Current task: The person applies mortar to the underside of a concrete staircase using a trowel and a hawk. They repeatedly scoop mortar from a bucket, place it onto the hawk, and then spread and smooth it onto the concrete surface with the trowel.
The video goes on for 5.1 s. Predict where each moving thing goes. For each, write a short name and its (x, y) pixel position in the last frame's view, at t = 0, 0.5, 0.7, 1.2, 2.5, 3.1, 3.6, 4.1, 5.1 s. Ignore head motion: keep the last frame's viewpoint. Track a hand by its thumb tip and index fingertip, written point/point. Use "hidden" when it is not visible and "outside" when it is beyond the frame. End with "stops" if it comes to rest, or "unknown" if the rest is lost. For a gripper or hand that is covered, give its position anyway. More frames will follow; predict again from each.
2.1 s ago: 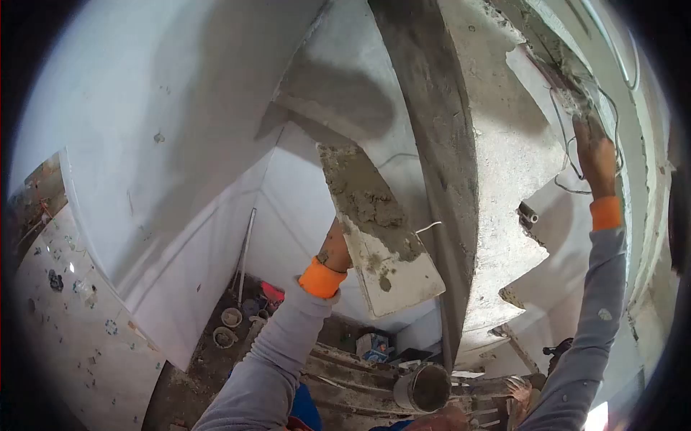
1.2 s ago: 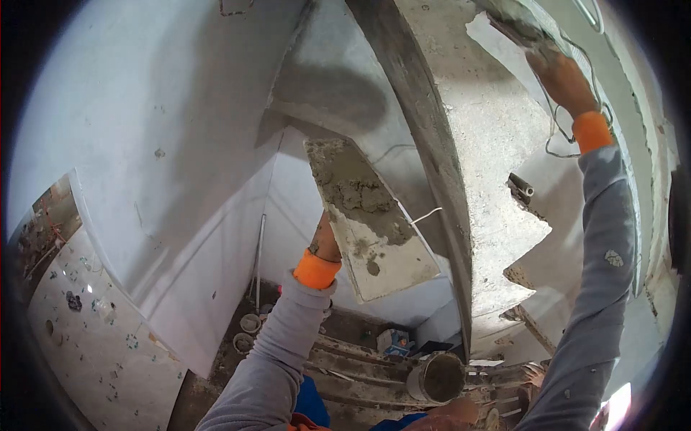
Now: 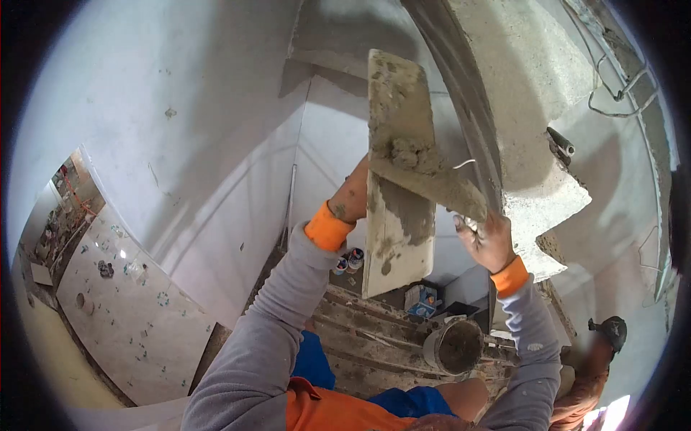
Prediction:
rectangular mortar hawk: (401, 172) (387, 151) (361, 142) (340, 140) (328, 40) (315, 48) (312, 52) (310, 69) (393, 141)
pointed steel trowel: (434, 186) outside outside hidden outside hidden hidden hidden (440, 90)
left hand: (408, 183)/(411, 149) (395, 168)/(401, 141) (360, 138)/(354, 117) (338, 136)/(326, 109) (302, 24)/(307, 24) (298, 32)/(304, 23) (296, 41)/(301, 35) (304, 68)/(303, 45) (410, 173)/(416, 139)
right hand: (458, 223)/(467, 205) (475, 65)/(493, 57) outside outside outside outside outside outside (454, 172)/(465, 177)

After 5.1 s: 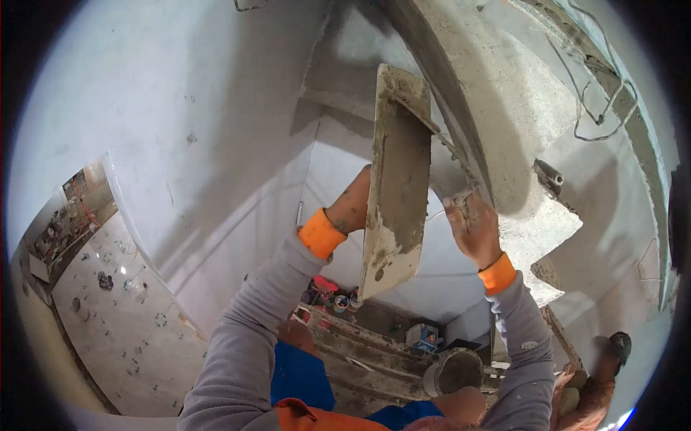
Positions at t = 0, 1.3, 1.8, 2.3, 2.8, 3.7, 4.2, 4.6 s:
rectangular mortar hawk: (396, 178) (399, 213) (352, 184) (329, 172) (353, 184) (356, 198) (375, 222) (415, 278)
pointed steel trowel: (436, 134) (496, 355) (495, 349) (475, 362) (470, 363) (457, 382) (466, 380) (493, 340)
left hand: (410, 205)/(415, 176) (370, 216)/(376, 209) (348, 196)/(352, 189) (323, 188)/(326, 179) (351, 209)/(352, 202) (354, 211)/(357, 204) (373, 217)/(377, 212) (400, 254)/(407, 249)
right hand: (448, 204)/(458, 208) (484, 385)/(491, 383) (500, 374)/(506, 373) (495, 372)/(498, 371) (474, 377)/(474, 376) (468, 395)/(472, 399) (475, 404)/(475, 405) (505, 375)/(510, 368)

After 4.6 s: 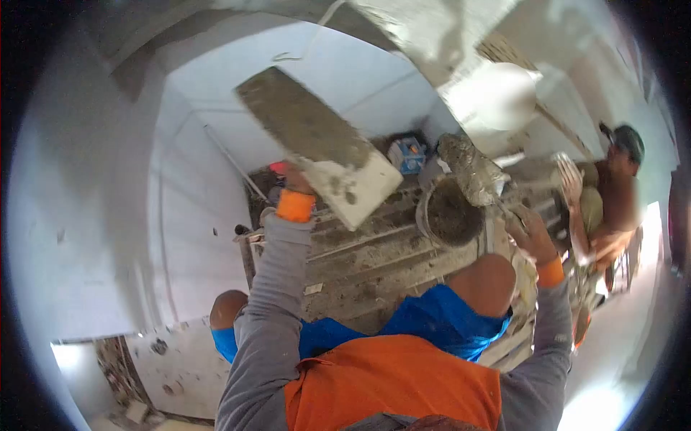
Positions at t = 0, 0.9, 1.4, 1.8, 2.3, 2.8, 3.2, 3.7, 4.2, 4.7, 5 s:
rectangular mortar hawk: (318, 145) (258, 132) (224, 122) (208, 108) (164, 124) (121, 136) (106, 154) (92, 171) (83, 189) (89, 176) (91, 180)
pointed steel trowel: (473, 175) (338, 90) (286, 53) (301, 36) (184, 94) hidden hidden hidden hidden (73, 111) (97, 149)
left hand: (276, 134)/(283, 118) (214, 132)/(242, 107) (175, 108)/(215, 83) (196, 114)/(188, 78) (141, 127)/(130, 91) (117, 133)/(110, 120) (101, 152)/(96, 139) (85, 168)/(78, 154) (77, 188)/(68, 175) (86, 172)/(70, 161) (89, 190)/(80, 158)
right hand: (510, 224)/(513, 210) (445, 153)/(451, 125) (405, 141)/(418, 98) (397, 138)/(395, 92) (254, 123)/(257, 93) unknown

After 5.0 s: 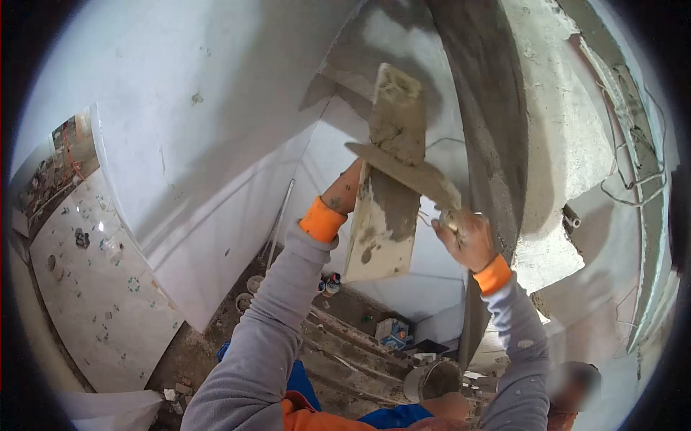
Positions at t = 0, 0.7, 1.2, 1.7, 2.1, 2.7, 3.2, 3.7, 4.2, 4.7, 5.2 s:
rectangular mortar hawk: (390, 178) (371, 161) (346, 154) (331, 147) (335, 148) (346, 152) (355, 154) (361, 157) (370, 162) (371, 163) (365, 162)
pointed steel trowel: (410, 175) outside outside outside outside outside outside outside outside outside (594, 33)
left hand: (390, 182)/(392, 154) (377, 162)/(379, 152) (354, 148)/(352, 127) (338, 140)/(334, 115) (344, 142)/(340, 116) (353, 151)/(341, 121) (360, 156)/(344, 123) (366, 157)/(355, 126) (375, 158)/(368, 130) (377, 165)/(368, 133) (374, 163)/(363, 128)
right hand: (437, 223)/(448, 218) (471, 62)/(487, 50) outside outside outside outside outside (553, 8)/(570, 12) (569, 36)/(585, 42) (526, 4)/(539, 0) (604, 78)/(610, 71)

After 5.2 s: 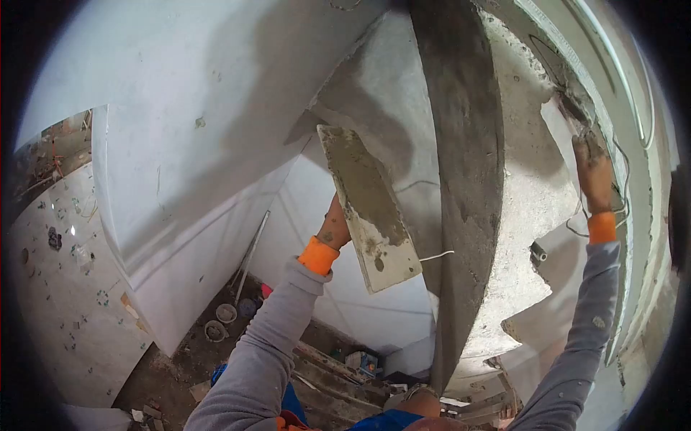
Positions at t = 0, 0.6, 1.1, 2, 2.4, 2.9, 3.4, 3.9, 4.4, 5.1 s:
rectangular mortar hawk: (368, 209) (364, 205) (363, 207) (386, 222) hidden hidden hidden hidden hidden hidden
pointed steel trowel: (572, 99) (528, 39) (544, 70) (581, 107) (500, 248) (455, 302) (449, 386) (441, 399) (423, 399) (422, 409)
left hand: (376, 211)/(368, 179) (369, 201)/(364, 178) (369, 204)/(364, 178) (389, 219)/(386, 196) unknown
right hand: (574, 139)/(581, 130) (531, 68)/(545, 73) (549, 100)/(559, 99) (593, 140)/(596, 135) (502, 275)/(509, 274) (461, 336)/(465, 330) (461, 414)/(464, 411) (446, 422)/(448, 418) (430, 412)/(429, 414) (436, 415)/(437, 415)

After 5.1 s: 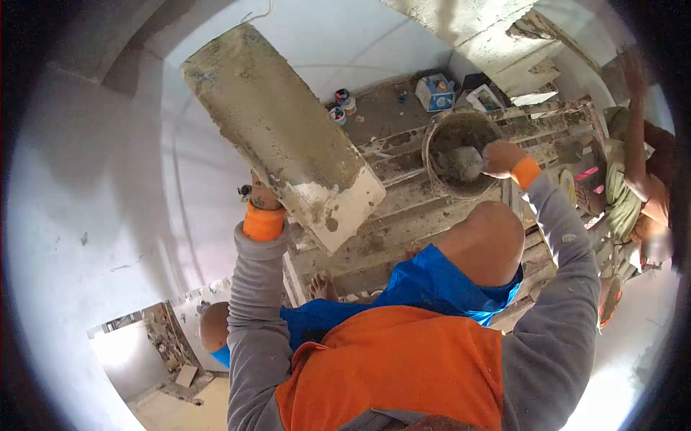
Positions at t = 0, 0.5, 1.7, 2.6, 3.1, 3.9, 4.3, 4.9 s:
rectangular mortar hawk: hidden hidden (258, 130) (237, 115) (220, 80) (210, 98) (210, 100) (192, 106)
pointed steel trowel: (462, 164) (488, 139) (328, 75) (293, 15) hidden hidden hidden hidden
right hand: (488, 167)/(493, 162) (527, 182)/(531, 172) (413, 134)/(411, 107) (380, 97)/(400, 78) unknown

